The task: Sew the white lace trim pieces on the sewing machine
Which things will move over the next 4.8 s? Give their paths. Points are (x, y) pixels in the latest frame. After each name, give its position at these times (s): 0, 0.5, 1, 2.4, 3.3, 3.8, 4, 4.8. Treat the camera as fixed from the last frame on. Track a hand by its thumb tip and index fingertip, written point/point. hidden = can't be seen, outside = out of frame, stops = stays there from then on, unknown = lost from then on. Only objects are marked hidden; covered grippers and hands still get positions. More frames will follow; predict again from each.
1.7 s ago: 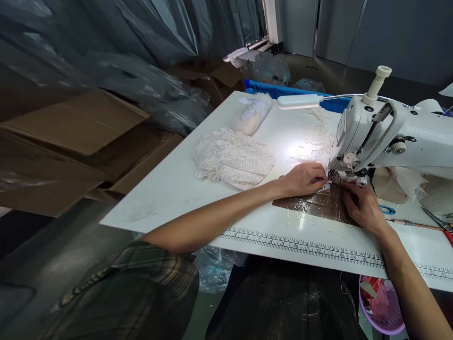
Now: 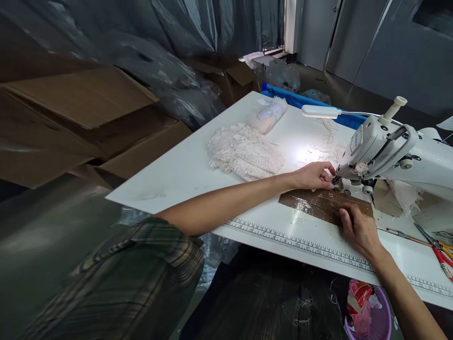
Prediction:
white lace piece: (328, 174) (330, 173) (329, 175) (329, 186) (326, 189) stops
blue thread snips: (345, 207) (340, 187) (339, 187) hidden hidden hidden hidden hidden
left hand: (332, 189)/(335, 179) (329, 183)/(333, 175) (330, 186)/(333, 174) (327, 189)/(326, 182) (328, 187)/(329, 190) (326, 186)/(327, 191) (327, 186)/(331, 192) (327, 186)/(322, 191)
right hand: (341, 209)/(339, 209) (336, 188)/(342, 193) (335, 188)/(340, 194) (348, 197)/(341, 189) (342, 194)/(338, 190) (342, 197)/(338, 192) (341, 197)/(336, 193) (350, 195)/(344, 189)

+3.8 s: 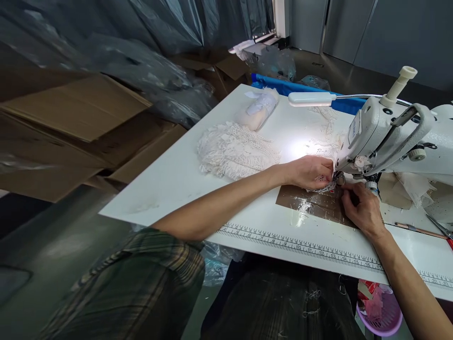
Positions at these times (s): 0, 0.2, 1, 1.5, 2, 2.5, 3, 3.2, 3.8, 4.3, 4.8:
left hand: (326, 181)/(328, 186) (328, 181)/(332, 186) (327, 180)/(323, 186) (328, 181)/(325, 186) (327, 180)/(323, 185) (325, 187)/(327, 189) (324, 186)/(327, 188) (326, 190)/(333, 187) (326, 192)/(325, 190) stops
right hand: (344, 191)/(340, 187) (344, 192)/(337, 187) (352, 189)/(347, 182) (338, 196)/(329, 186) (344, 193)/(332, 185) (354, 188)/(344, 180) (348, 192)/(335, 186) (349, 191)/(336, 184) (341, 197)/(329, 187) (337, 196)/(330, 185) (355, 181)/(346, 189)

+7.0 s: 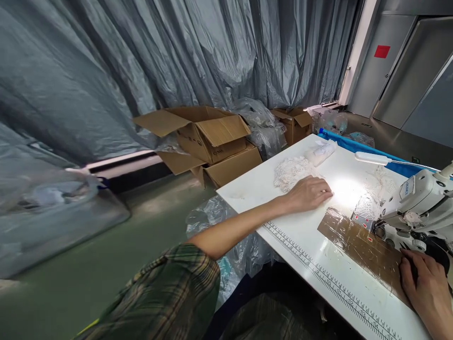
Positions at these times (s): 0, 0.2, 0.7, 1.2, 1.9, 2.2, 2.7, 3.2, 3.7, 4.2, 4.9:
white lace piece: (314, 179) (345, 223) (346, 234) (382, 288) (350, 239) (351, 243) (343, 240) (347, 244) (345, 231) (350, 231) (359, 235)
left hand: (331, 195)/(329, 197) (359, 252)/(359, 248) (344, 216)/(343, 219) (385, 270)/(386, 284) (353, 219)/(360, 225) (354, 241)/(356, 242) (361, 233)/(360, 236) (367, 239)/(363, 237) (368, 221)/(369, 212) (365, 222)/(363, 222) (360, 241)/(352, 243)
right hand: (402, 261)/(400, 250) (403, 259)/(399, 249) (404, 257)/(398, 249) (394, 266)/(374, 242) (383, 241)/(377, 234) (386, 244)/(378, 238) (386, 246)/(377, 240) (367, 244)/(365, 253) (364, 239)/(366, 238) (374, 246)/(364, 234) (376, 242)/(364, 230)

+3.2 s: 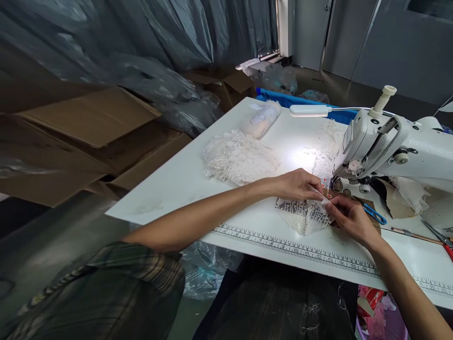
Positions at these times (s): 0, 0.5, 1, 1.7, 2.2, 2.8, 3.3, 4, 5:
white lace piece: (306, 212) (306, 197) (310, 196) (319, 197) (320, 195) (320, 196) (317, 199) (321, 199) (321, 198)
left hand: (324, 200)/(321, 199) (326, 180)/(326, 172) (321, 184)/(320, 184) (320, 203)/(313, 206) (318, 204)/(320, 205) (320, 207)/(318, 205) (323, 201)/(320, 195) (323, 205)/(323, 193) (323, 194)/(329, 191)
right hand: (323, 205)/(325, 212) (323, 200)/(326, 197) (333, 201)/(324, 193) (335, 198)/(324, 190) (340, 201)/(326, 192) (332, 215)/(319, 204) (335, 209)/(321, 204) (335, 212)/(321, 205) (334, 209)/(323, 199)

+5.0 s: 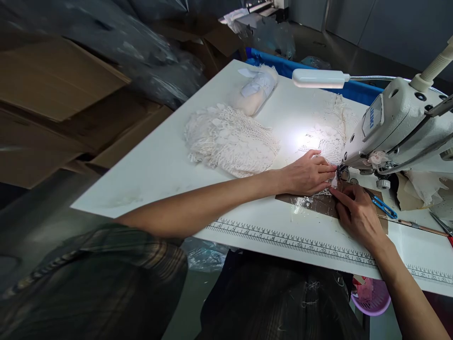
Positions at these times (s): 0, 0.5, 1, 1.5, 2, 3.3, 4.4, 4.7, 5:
white lace piece: (326, 188) (328, 182) (329, 184) (330, 181) (331, 170) (333, 166) (332, 165) (332, 161) (332, 160)
blue thread snips: (383, 207) (383, 207) (383, 207) (383, 207) (383, 207) (383, 207) (378, 198) (353, 182) (342, 176)
left hand: (329, 183)/(335, 180) (330, 183)/(334, 179) (332, 182)/(330, 184) (332, 181)/(331, 182) (334, 175)/(331, 174) (331, 181)/(330, 184) (337, 178)/(335, 173) (335, 175)/(337, 164) (335, 173)/(339, 161)
right hand: (340, 200)/(327, 189) (341, 199)/(328, 189) (342, 199)/(329, 190) (340, 198)/(330, 187) (341, 193)/(332, 180) (344, 196)/(332, 187) (373, 202)/(369, 204) (351, 185)/(350, 190) (341, 177)/(346, 182)

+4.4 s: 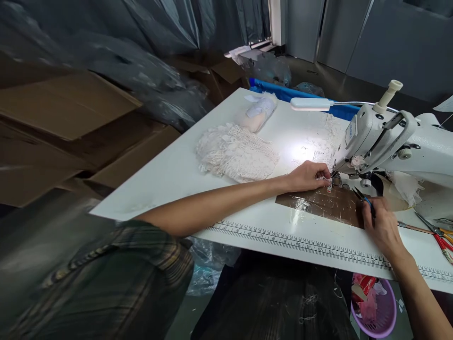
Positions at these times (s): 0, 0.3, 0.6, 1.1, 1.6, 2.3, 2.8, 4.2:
white lace piece: (324, 173) (324, 169) (324, 168) (324, 168) (324, 168) (318, 180) (322, 177) (324, 171)
blue thread snips: (366, 199) (344, 186) (334, 183) (333, 179) (332, 179) hidden hidden (368, 205)
left hand: (329, 184)/(328, 179) (328, 181)/(329, 171) (327, 179)/(330, 169) (328, 179)/(330, 169) (326, 179)/(330, 168) (320, 173)/(321, 175) (318, 193)/(323, 191) (324, 179)/(329, 171)
right hand: (362, 203)/(360, 206) (342, 189)/(342, 195) (333, 183)/(339, 188) (330, 179)/(336, 185) (330, 177)/(335, 181) (352, 213)/(351, 221) (344, 194)/(338, 189) (328, 182)/(327, 182)

